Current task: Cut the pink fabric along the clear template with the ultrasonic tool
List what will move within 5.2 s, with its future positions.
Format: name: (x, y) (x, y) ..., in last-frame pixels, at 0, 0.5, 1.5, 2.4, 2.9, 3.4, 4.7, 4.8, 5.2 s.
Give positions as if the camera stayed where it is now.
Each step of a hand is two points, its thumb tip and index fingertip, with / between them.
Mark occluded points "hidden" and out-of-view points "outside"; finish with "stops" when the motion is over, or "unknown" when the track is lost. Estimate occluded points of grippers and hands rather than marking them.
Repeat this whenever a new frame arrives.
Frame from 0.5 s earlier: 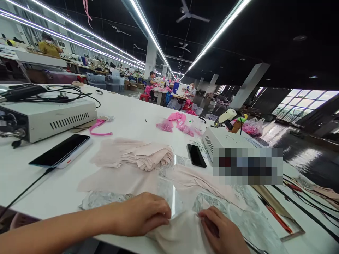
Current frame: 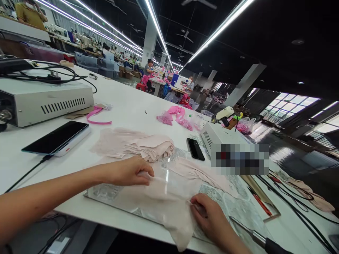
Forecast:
pale pink fabric piece: (162, 201) (139, 173) (143, 174) (138, 150) (122, 137) stops
pale pink fabric piece: (201, 174) (201, 174) (201, 174) (201, 174) (190, 171) (194, 173) (190, 198) (193, 196) (190, 192)
left hand: (151, 179)/(149, 183) (119, 147)/(116, 153) (122, 180)/(127, 179) (128, 129)/(135, 128) (183, 162)/(186, 162) (195, 164)/(193, 160) unknown
right hand: (193, 205)/(190, 207) (168, 175)/(162, 179) (162, 181)/(158, 185) (171, 136)/(172, 133) (223, 172)/(216, 173) (229, 191)/(223, 186) (247, 232)/(238, 203) (254, 238)/(243, 209) (255, 240)/(253, 223)

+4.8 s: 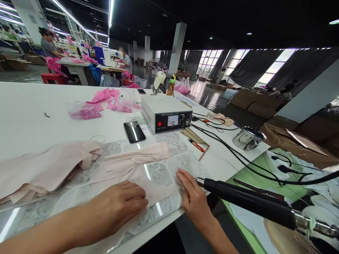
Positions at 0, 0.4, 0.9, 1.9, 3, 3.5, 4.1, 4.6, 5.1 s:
black handheld ultrasonic tool: (251, 202) (251, 202) (251, 202) (251, 202) (247, 181) (243, 180) (239, 175) (236, 173) (238, 175)
pale pink fabric piece: (135, 192) (119, 198) (118, 201) (118, 196) (111, 204) (113, 203) (112, 203) (110, 204) (109, 203)
right hand: (188, 190)/(175, 173) (188, 192)/(182, 181) (190, 189)/(180, 179) (203, 200)/(200, 194) (225, 176)/(221, 171) (221, 173)/(218, 170) (217, 169)/(215, 167) stops

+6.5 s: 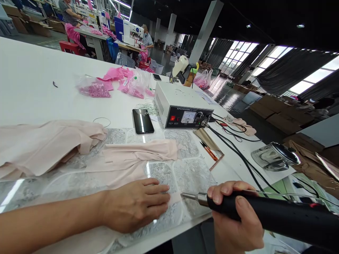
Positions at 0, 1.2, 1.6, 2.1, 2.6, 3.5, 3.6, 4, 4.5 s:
black handheld ultrasonic tool: (270, 214) (276, 228) (273, 228) (282, 231) (292, 237) (286, 221) (286, 220) (286, 223) (283, 221)
pale pink fabric piece: (93, 233) (97, 232) (95, 233) (93, 236) (89, 231) (108, 207) (108, 205) (106, 205) (103, 209)
left hand: (162, 215)/(170, 213) (162, 214)/(171, 212) (162, 215)/(171, 212) (161, 215)/(174, 212) (157, 210)/(168, 198) (157, 215)/(180, 211) (157, 216)/(181, 209) (158, 210)/(186, 205) (158, 211)/(184, 206)
right hand: (240, 198)/(237, 193) (239, 208)/(235, 204) (232, 205)/(230, 205) (239, 206)/(236, 202) (245, 204)/(243, 201) (244, 195)/(243, 191) stops

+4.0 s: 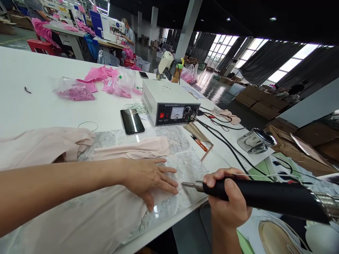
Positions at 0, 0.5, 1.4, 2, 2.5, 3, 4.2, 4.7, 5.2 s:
black handheld ultrasonic tool: (260, 196) (258, 195) (252, 202) (250, 202) (261, 205) (259, 201) (241, 205) (239, 209) (234, 207)
pale pink fabric piece: (101, 210) (98, 214) (100, 216) (100, 217) (100, 217) (100, 217) (97, 220) (96, 222) (95, 223)
left hand: (154, 205)/(180, 196) (155, 207)/(179, 197) (156, 210)/(180, 197) (155, 211)/(180, 197) (154, 210)/(171, 199) (150, 207)/(158, 198) (151, 211)/(156, 198) (150, 212)/(156, 198) (150, 214)/(155, 199)
right hand: (226, 178)/(228, 174) (227, 180)/(227, 176) (227, 193)/(224, 187) (222, 192)/(220, 189) (233, 193)/(234, 186) (228, 186)/(228, 182) (217, 197)/(213, 191) (217, 199)/(214, 196) (208, 198)/(208, 198)

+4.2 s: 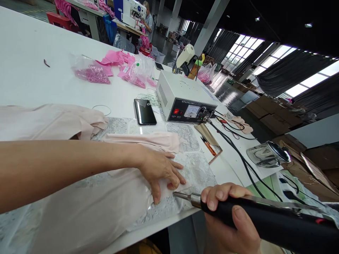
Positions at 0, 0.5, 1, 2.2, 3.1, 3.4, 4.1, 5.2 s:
black handheld ultrasonic tool: (268, 220) (267, 224) (262, 221) (254, 226) (287, 231) (298, 239) (259, 199) (260, 199)
pale pink fabric piece: (105, 202) (104, 203) (103, 204) (100, 206) (106, 192) (115, 185) (116, 186) (114, 180)
left hand: (156, 203)/(164, 192) (155, 204)/(163, 192) (156, 206)/(163, 192) (156, 204)/(164, 193) (146, 231)/(169, 205) (151, 216)/(163, 200) (156, 197)/(167, 182) (157, 191)/(167, 182)
right hand: (237, 205)/(232, 198) (240, 208)/(235, 204) (229, 205)/(228, 205) (223, 213)/(219, 206) (265, 219)/(251, 197) (281, 234)/(259, 208) (242, 193)/(234, 179) (245, 192)/(236, 178)

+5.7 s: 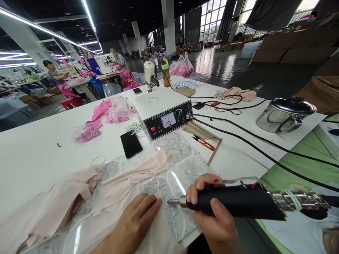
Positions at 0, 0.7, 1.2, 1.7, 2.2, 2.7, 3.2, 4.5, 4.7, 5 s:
black handheld ultrasonic tool: (234, 202) (218, 196) (211, 192) (211, 194) (204, 198) (196, 198) (195, 198) (207, 207) (207, 205) (226, 218)
pale pink fabric piece: (110, 222) (106, 224) (105, 220) (106, 220) (103, 230) (104, 230) (103, 231) (103, 227) stops
left hand: (152, 210)/(164, 201) (150, 211)/(161, 202) (148, 210)/(160, 200) (148, 211)/(161, 201) (150, 211)/(161, 202) (150, 212)/(163, 202) (149, 211)/(161, 204) (155, 214)/(162, 204) (156, 215)/(162, 205) (156, 219)/(162, 211)
right hand: (215, 198)/(206, 184) (202, 194)/(193, 182) (196, 191)/(188, 180) (198, 192)/(188, 180) (192, 194)/(187, 182) (183, 194)/(180, 186) (180, 193)/(179, 189) (186, 200)/(183, 195) (185, 199)/(184, 194) (201, 210)/(197, 200)

